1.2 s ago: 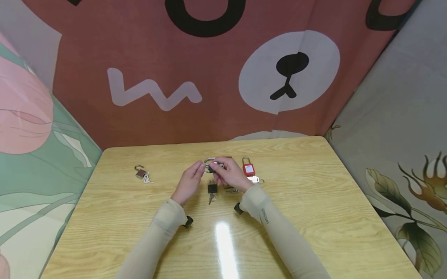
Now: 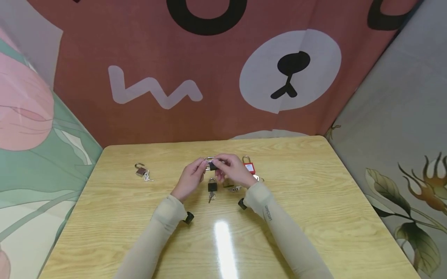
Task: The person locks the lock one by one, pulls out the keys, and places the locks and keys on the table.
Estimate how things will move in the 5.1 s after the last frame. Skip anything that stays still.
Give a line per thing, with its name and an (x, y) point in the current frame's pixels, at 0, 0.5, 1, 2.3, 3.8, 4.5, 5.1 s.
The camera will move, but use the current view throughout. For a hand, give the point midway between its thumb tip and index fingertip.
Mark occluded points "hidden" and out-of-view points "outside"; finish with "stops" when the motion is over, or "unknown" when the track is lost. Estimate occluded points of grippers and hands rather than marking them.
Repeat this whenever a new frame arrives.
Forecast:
small black padlock: (211, 165) (209, 164) (198, 161) (192, 162) (197, 169) stops
small silver key: hidden (217, 163) (221, 160) (197, 181) stops
left hand: (208, 166) (204, 165) (193, 163) (187, 165) (190, 169) (192, 174) (189, 171)
right hand: (214, 164) (218, 164) (225, 162) (200, 180) (200, 170) stops

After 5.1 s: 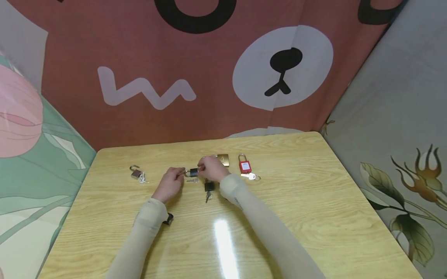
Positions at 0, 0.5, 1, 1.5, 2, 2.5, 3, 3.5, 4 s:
shiny brownish metal padlock: (136, 173) (135, 173) (134, 174) (134, 175) (132, 176) (137, 178) (139, 178) (149, 168) (176, 168)
bunch of silver keys: (142, 178) (142, 179) (143, 180) (143, 183) (141, 187) (141, 187) (145, 186) (160, 175) (184, 175)
left hand: (185, 172) (153, 163) (140, 173) (142, 176) (140, 174) (140, 182) (140, 179) (156, 164) (179, 165)
right hand: (198, 170) (201, 168) (202, 169) (203, 170) (203, 170) (203, 170) (203, 170) (199, 170) (190, 173)

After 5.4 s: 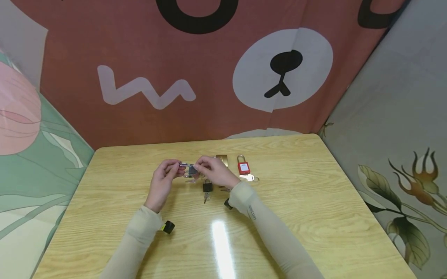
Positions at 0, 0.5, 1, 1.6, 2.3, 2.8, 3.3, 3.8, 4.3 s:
left hand: (181, 163) (183, 165) (185, 164) (187, 170) (187, 173) (190, 171) (196, 169) stops

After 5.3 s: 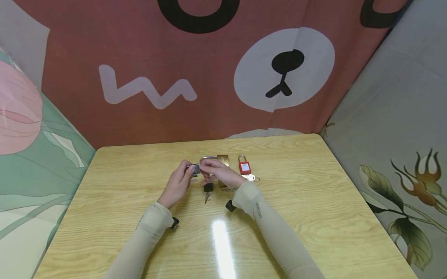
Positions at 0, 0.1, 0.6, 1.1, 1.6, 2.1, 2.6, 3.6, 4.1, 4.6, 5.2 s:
bunch of silver keys: (202, 168) (202, 168) (203, 167) (203, 167) (201, 167) (204, 164) (206, 162) (245, 175) (242, 194) (247, 198) (245, 204)
right hand: (202, 170) (202, 170) (202, 170) (202, 171) (204, 168) (208, 168) (207, 164) (247, 177) (244, 198) (247, 203) (246, 195)

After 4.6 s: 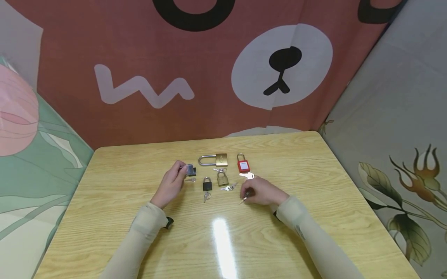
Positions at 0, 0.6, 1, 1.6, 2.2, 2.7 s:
shiny brownish metal padlock: (189, 170) (193, 171) (208, 178) (221, 181) (233, 184) (229, 198)
left hand: (190, 169) (193, 170) (209, 178) (220, 181) (224, 188) (222, 202)
right hand: (246, 201) (245, 193) (224, 183) (223, 183) (237, 186) (232, 199)

